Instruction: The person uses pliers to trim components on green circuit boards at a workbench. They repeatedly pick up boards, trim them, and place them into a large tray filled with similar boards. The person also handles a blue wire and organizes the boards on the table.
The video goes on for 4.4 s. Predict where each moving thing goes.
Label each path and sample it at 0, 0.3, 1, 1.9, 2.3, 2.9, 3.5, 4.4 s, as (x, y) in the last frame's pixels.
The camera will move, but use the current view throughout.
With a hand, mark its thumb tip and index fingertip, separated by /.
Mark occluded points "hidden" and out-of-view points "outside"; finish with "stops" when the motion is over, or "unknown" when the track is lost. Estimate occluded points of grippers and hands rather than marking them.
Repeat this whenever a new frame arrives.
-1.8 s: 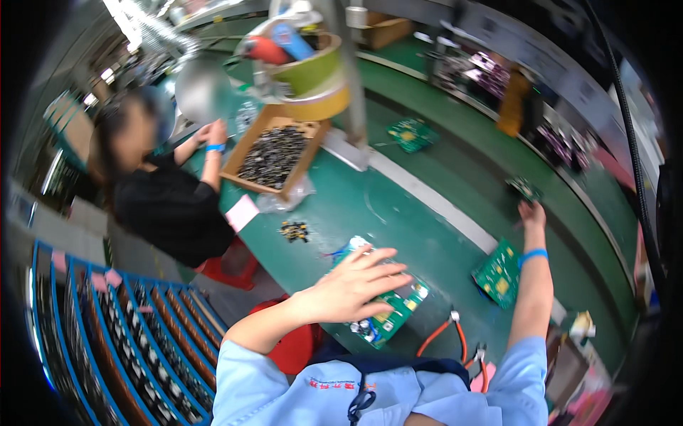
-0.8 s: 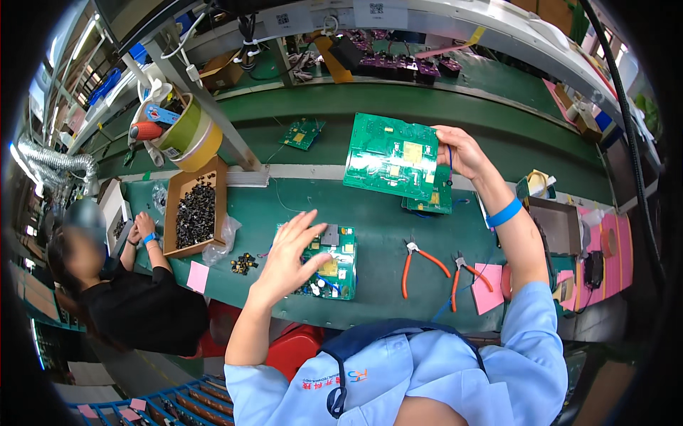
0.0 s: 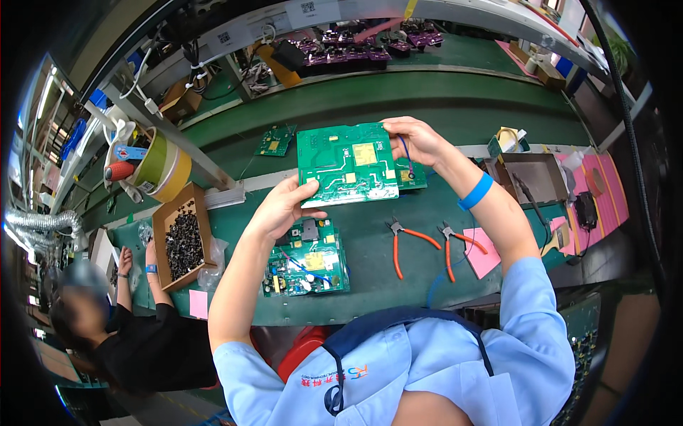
green circuit board with blue wire: (347, 164) (347, 169) (344, 175) (301, 172) (271, 178) (254, 181) (275, 184) (227, 182)
orange-handled cutting pliers: (407, 241) (407, 241) (407, 241) (407, 241) (403, 228) (382, 223) (395, 211) (392, 216)
left hand: (316, 179)/(326, 178) (320, 188)/(328, 183) (314, 194)/(325, 191) (271, 201)/(285, 193) (241, 205)/(258, 199) (229, 211)/(245, 202) (244, 209)/(255, 200) (221, 219)/(230, 219)
right hand: (388, 121)/(371, 129) (386, 126)/(373, 135) (382, 126)/(364, 136) (420, 243)/(420, 231) (421, 223)/(419, 216) (391, 236)/(395, 214) (393, 228)/(400, 207) (391, 234)/(397, 213)

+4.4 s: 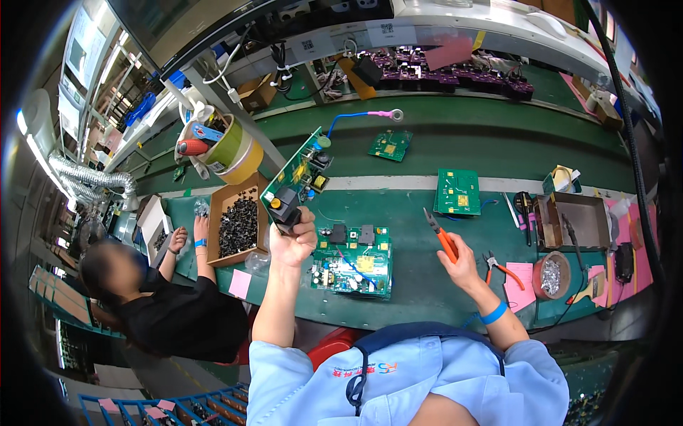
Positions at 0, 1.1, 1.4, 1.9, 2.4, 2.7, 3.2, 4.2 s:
green circuit board with blue wire: (298, 178) (346, 198) (354, 204) (361, 203) (376, 198) (377, 200) (380, 200) (374, 196)
orange-handled cutting pliers: (443, 236) (449, 189) (431, 181) (432, 185) (438, 188) (434, 190) (434, 193) (462, 225)
left hand: (285, 210)/(295, 211) (316, 219)/(325, 213) (325, 224)/(334, 218) (334, 220)/(343, 215) (353, 212)/(359, 213) (355, 215)/(359, 216) (356, 212)/(359, 218) (346, 205)/(352, 211)
right hand: (439, 253)/(448, 235) (457, 207)/(467, 177) (446, 197)/(452, 164) (448, 203)/(451, 177) (444, 211)/(454, 180) (447, 210)/(453, 182) (445, 216)/(453, 185) (454, 246)/(468, 221)

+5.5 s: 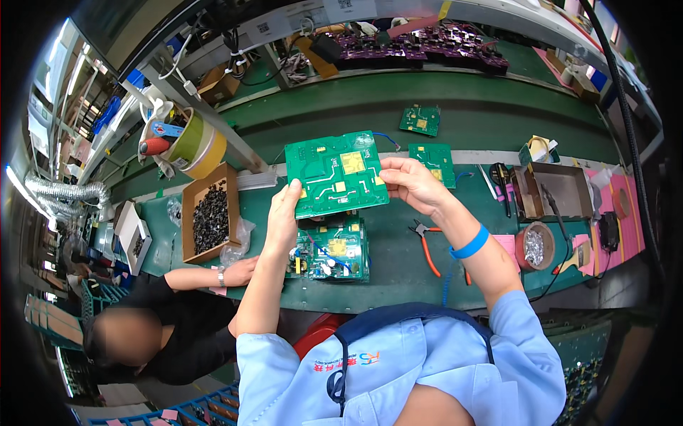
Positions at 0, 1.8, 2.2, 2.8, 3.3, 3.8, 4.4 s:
green circuit board with blue wire: (336, 174) (353, 194) stops
green circuit board with blue wire: (420, 120) (445, 120) (445, 121) (456, 113) (426, 131) (429, 176) (416, 164)
left hand: (295, 180)/(316, 184) (333, 257)/(329, 232) (334, 259)/(329, 233) (341, 248)/(335, 224) (346, 190)/(345, 166) (400, 159)/(412, 166) (389, 169)/(397, 164)
right hand: (381, 171)/(368, 169) (445, 129)/(450, 129) (457, 133)/(457, 136) (470, 114)/(467, 116) (473, 131)/(459, 129) (479, 159)/(454, 157) (454, 185)/(455, 176)

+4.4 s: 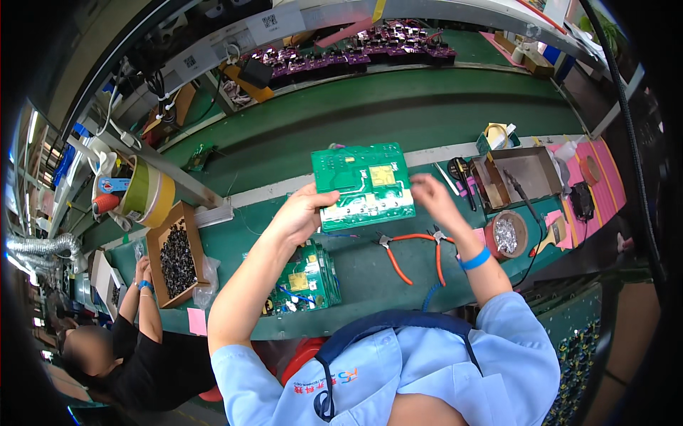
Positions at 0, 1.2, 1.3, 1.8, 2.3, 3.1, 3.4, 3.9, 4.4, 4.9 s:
green circuit board with blue wire: (363, 185) (327, 189) (327, 191) (333, 201) (322, 191) (313, 183) (322, 188) (327, 195) stops
orange-handled cutting pliers: (399, 250) (435, 196) (409, 184) (385, 176) (405, 168) (388, 277) stops
left hand: (337, 193)/(346, 184) (309, 208)/(310, 190) (315, 212)/(314, 191) (319, 214)/(319, 198) (302, 205)/(308, 191) (287, 194)/(295, 183) (294, 200)/(302, 187) (297, 208)/(307, 194) (294, 205)/(306, 195) (283, 190)/(305, 188)
right hand: (411, 192)/(410, 181) (425, 216)/(426, 190) (419, 207)/(423, 173) (406, 189)/(398, 161) (400, 190)/(402, 169) (385, 281)/(382, 259) (392, 220)/(387, 208) (375, 145)/(350, 153) (366, 153)/(342, 152) (367, 149)/(346, 154)

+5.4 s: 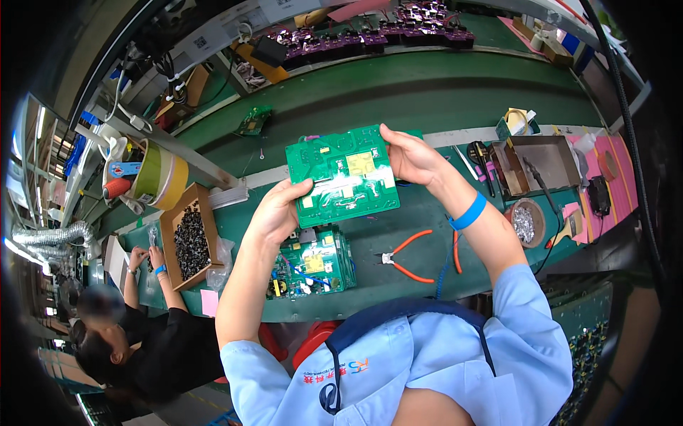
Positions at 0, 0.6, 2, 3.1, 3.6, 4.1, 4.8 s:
green circuit board with blue wire: (343, 175) (320, 187) (325, 183) (322, 188) stops
stack of green circuit boards: (313, 264) (313, 264) (313, 264) (312, 265) (323, 258) (333, 257) (336, 247)
green circuit board with blue wire: (306, 265) (306, 265) (306, 265) (310, 259) (350, 247) (364, 247) (342, 246)
left hand: (308, 179)/(322, 174) (295, 203)/(296, 183) (248, 224)/(246, 211) (298, 258)/(304, 254) (313, 262)/(309, 253) (318, 259)/(317, 251) (308, 243)/(315, 236)
right hand: (384, 123)/(363, 135) (391, 199)/(377, 175) (341, 204)/(340, 189) (325, 295)/(302, 266) (363, 284)/(339, 259) (373, 284)/(354, 260) (365, 301)/(352, 267)

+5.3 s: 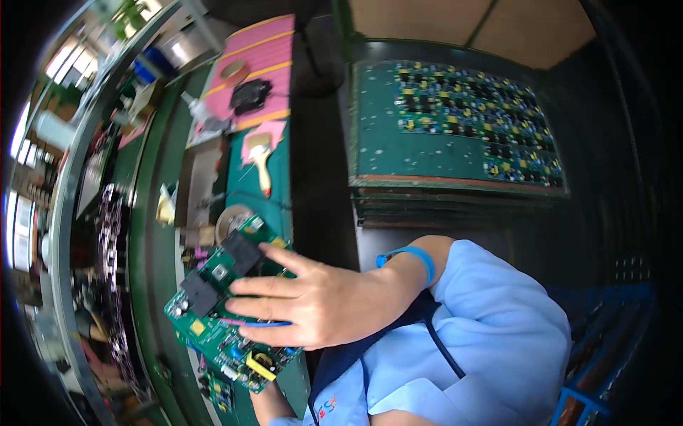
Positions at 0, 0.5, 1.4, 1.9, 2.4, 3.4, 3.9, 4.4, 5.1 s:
stack of green circuit boards: (235, 306) (393, 151) (416, 145) (410, 141) stops
green circuit board with blue wire: (235, 304) (397, 149) (432, 142) (418, 126) (479, 155) (464, 166) (466, 143) stops
green circuit board with blue wire: hidden hidden hidden hidden (414, 131) (362, 84) (374, 79) stops
left hand: (224, 312)/(224, 300) (368, 158)/(377, 156) (394, 158)/(396, 158) (377, 130)/(376, 130) (386, 135)/(381, 119) (356, 97)/(353, 85) (366, 90)/(364, 80) (383, 88)/(384, 81) (407, 91)/(401, 83)
right hand: (286, 338)/(256, 327) (420, 184)/(409, 146) (435, 160)/(433, 141) (420, 156)/(418, 136) (476, 174)/(476, 158) (465, 187)/(465, 172) (463, 176)/(468, 159) (426, 169)/(422, 146) (426, 165)/(421, 149)

